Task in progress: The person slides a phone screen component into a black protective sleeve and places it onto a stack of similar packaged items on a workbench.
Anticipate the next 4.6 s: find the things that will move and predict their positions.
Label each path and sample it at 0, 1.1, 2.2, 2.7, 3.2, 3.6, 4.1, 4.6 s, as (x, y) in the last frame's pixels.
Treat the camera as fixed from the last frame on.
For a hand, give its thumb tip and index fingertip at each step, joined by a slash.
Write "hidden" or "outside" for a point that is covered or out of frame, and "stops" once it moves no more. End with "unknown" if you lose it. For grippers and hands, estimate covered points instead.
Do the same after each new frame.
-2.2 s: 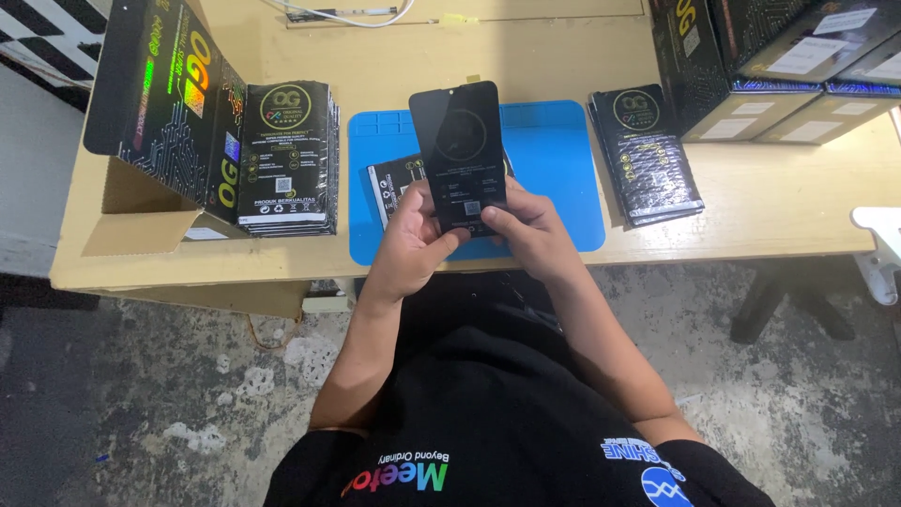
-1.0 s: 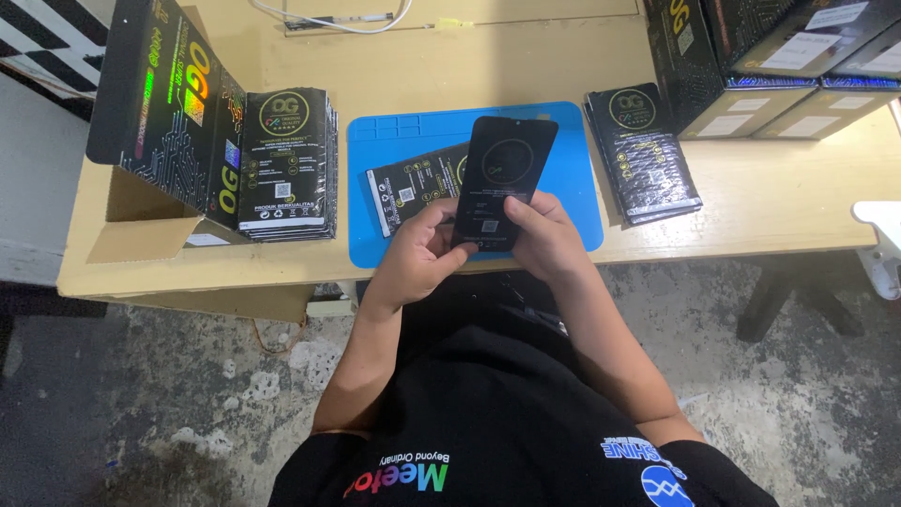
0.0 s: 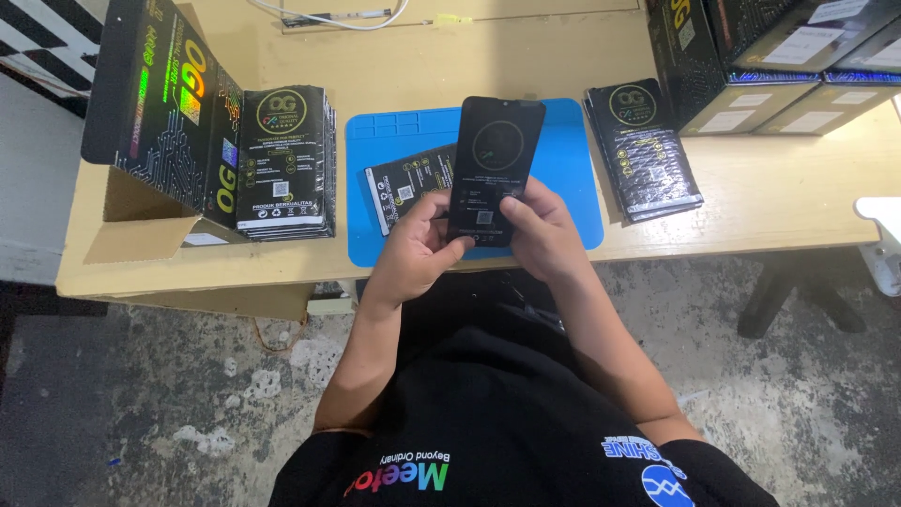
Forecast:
phone screen with printed film: (493, 170) (506, 174) (464, 212) (457, 214) (457, 225) (458, 226) (489, 169) (380, 174)
left hand: (471, 241)/(470, 205) (477, 242)/(479, 211) (446, 203)/(444, 177) (428, 205)/(435, 205) (420, 199)/(423, 164) (400, 190)/(424, 164) (495, 254)/(474, 175) (383, 233)/(377, 176)
right hand: (505, 198)/(485, 187) (534, 176)/(497, 184) (474, 221)/(459, 215) (469, 231)/(452, 223) (469, 239)/(452, 228) (476, 238)/(458, 225) (486, 217)/(478, 181) (434, 287)/(409, 276)

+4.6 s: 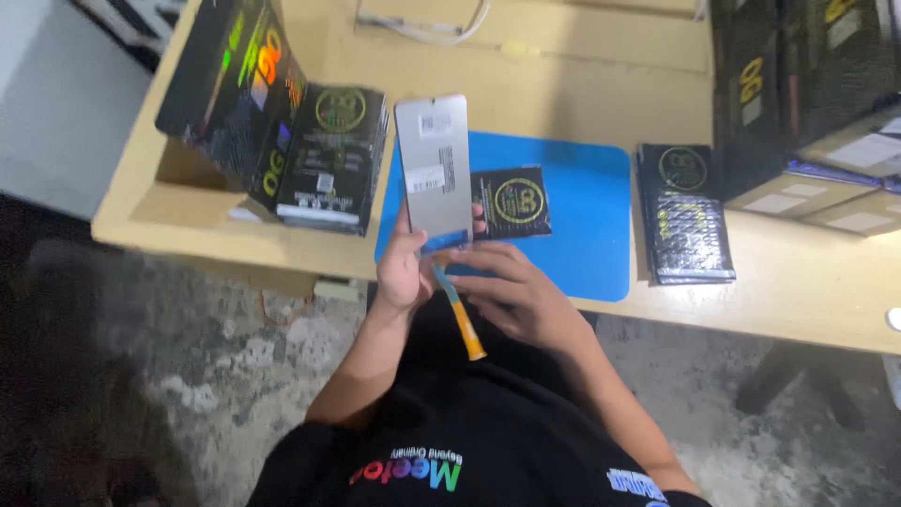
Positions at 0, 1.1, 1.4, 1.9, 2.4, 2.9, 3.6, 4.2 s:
phone screen with printed film: (435, 173) (438, 168) (438, 167) (432, 161) (441, 161) (450, 158) (479, 175) (561, 194)
left hand: (426, 232)/(430, 173) (437, 267)/(433, 158) (439, 272)/(431, 158) (438, 249)/(420, 150) (445, 244)/(439, 153) (447, 247)/(450, 162) (481, 248)/(479, 169) (502, 241)/(542, 187)
right hand: (467, 296)/(447, 281) (470, 308)/(446, 267) (474, 315)/(445, 282) (484, 344)/(452, 322) (486, 308)/(478, 262) (488, 298)/(480, 262) (505, 277)/(530, 193) (533, 249)/(540, 198)

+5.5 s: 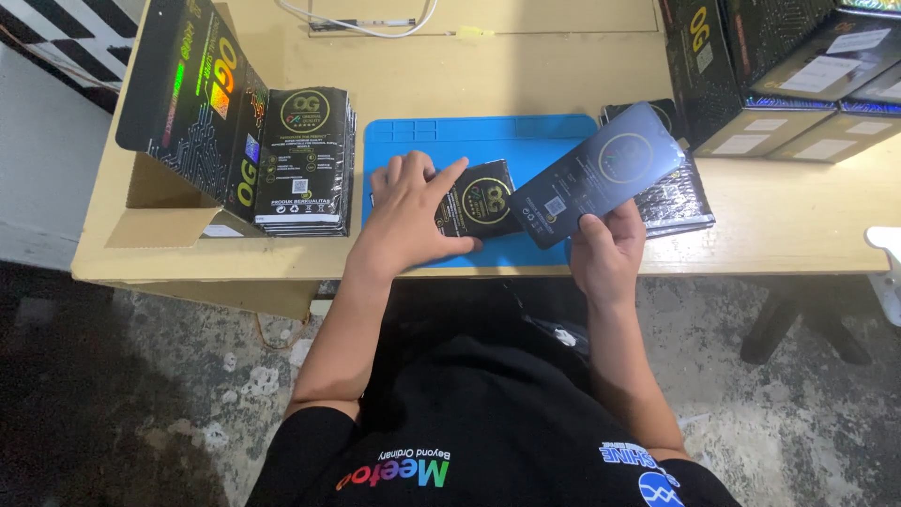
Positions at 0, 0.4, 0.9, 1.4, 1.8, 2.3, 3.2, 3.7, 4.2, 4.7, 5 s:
phone screen with printed film: (598, 175) (610, 173) (610, 171) (605, 169) (599, 172) (571, 180) hidden hidden hidden hidden hidden
black protective sleeve: (462, 203) (461, 202) (471, 215) (469, 207) (466, 206) (467, 204) (460, 183) (534, 162) (661, 167) stops
left hand: (470, 248)/(460, 166) (470, 239)/(469, 166) (487, 262)/(486, 172) (485, 256)/(480, 164) (482, 252)/(477, 164) (480, 250)/(475, 160) (484, 256)/(442, 129) (483, 225)/(463, 154) (378, 265)/(384, 242) (324, 237)/(324, 202) (306, 237)/(319, 219)
right hand: (585, 220)/(584, 193) (597, 215)/(598, 197) (584, 216)/(587, 193) (575, 213)/(584, 196) (568, 214)/(580, 183) (538, 231)/(543, 191) (509, 268)/(517, 193) (565, 235)/(576, 179) (686, 211)/(692, 181) (626, 222)/(696, 175) (628, 223)/(698, 176)

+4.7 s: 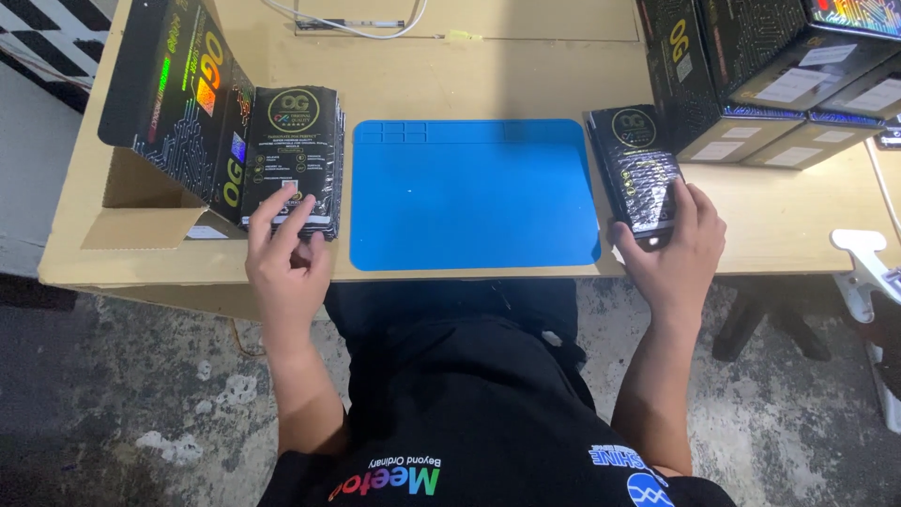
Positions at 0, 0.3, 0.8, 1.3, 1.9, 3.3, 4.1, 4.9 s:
black protective sleeve: (291, 158) (291, 165) (301, 198) (465, 196) (455, 208) (435, 191) (446, 181) (452, 183)
phone screen with printed film: hidden hidden hidden hidden hidden (550, 194) (595, 146) (587, 146)
left hand: (313, 237)/(313, 202) (293, 237)/(308, 219) (292, 296)/(289, 261) (411, 240)/(427, 199) (446, 251)/(418, 161) (425, 230)/(398, 152) (454, 239)/(404, 191) (425, 248)/(449, 216)
right hand: (610, 223)/(676, 178) (612, 224)/(678, 179) (659, 248)/(674, 227) (551, 205)/(564, 194) (536, 217)/(537, 202) (572, 199)/(556, 200) (653, 189)/(634, 172) (642, 183)/(622, 198)

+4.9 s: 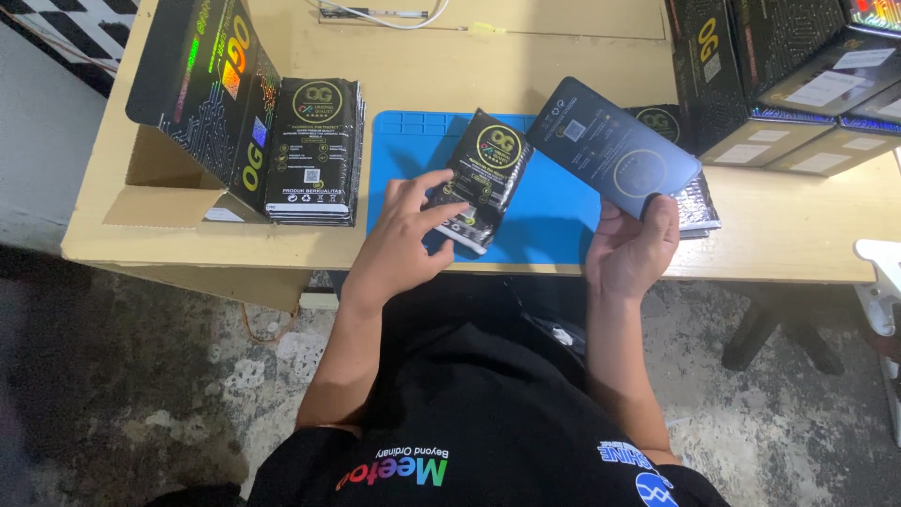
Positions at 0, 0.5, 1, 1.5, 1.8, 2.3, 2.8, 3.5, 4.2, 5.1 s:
black protective sleeve: (479, 180) (486, 190) (491, 152) stops
phone screen with printed film: (614, 148) (601, 155) (571, 174) (515, 219) (505, 202) (512, 205) (498, 187) (510, 204) (505, 202) (489, 184)
left hand: (443, 244)/(468, 214) (468, 256)/(469, 230) (468, 252)/(467, 221) (456, 253)/(460, 227) (449, 238)/(452, 216) (453, 254)/(456, 212) (442, 241)/(432, 184) (446, 249)/(443, 197) (446, 250)/(441, 193) (427, 232)/(419, 183)
right hand: (669, 188)/(647, 202) (659, 192)/(637, 196) (634, 197)/(618, 196) (575, 213)/(563, 203) (585, 205)/(583, 185) (590, 214)/(595, 205) (555, 215)/(554, 214) (591, 206)/(594, 198) (562, 219)/(567, 220) (562, 239)/(562, 241)

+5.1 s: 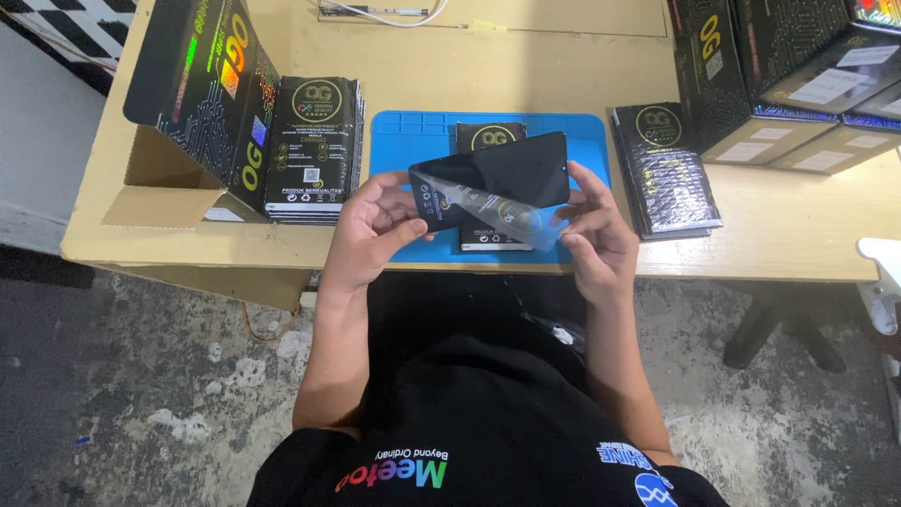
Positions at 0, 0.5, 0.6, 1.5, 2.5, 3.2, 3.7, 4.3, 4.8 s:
phone screen with printed film: (490, 179) (493, 177) (493, 179) (488, 185) (491, 189) (495, 199) (493, 207) (484, 224) (490, 231)
left hand: (428, 227)/(419, 178) (428, 228)/(421, 180) (427, 230)/(420, 181) (417, 229)/(413, 182) (417, 227)/(414, 184) (424, 229)/(423, 185) (421, 229)/(425, 185) (411, 208)/(428, 209) (418, 210)/(435, 214)
right hand: (564, 234)/(564, 236) (581, 224)/(580, 231) (584, 222)/(581, 229) (576, 227)/(575, 232) (578, 219)/(575, 227) (587, 212)/(584, 211) (578, 216)/(574, 219) (571, 228)/(567, 231) (576, 224)/(568, 229)

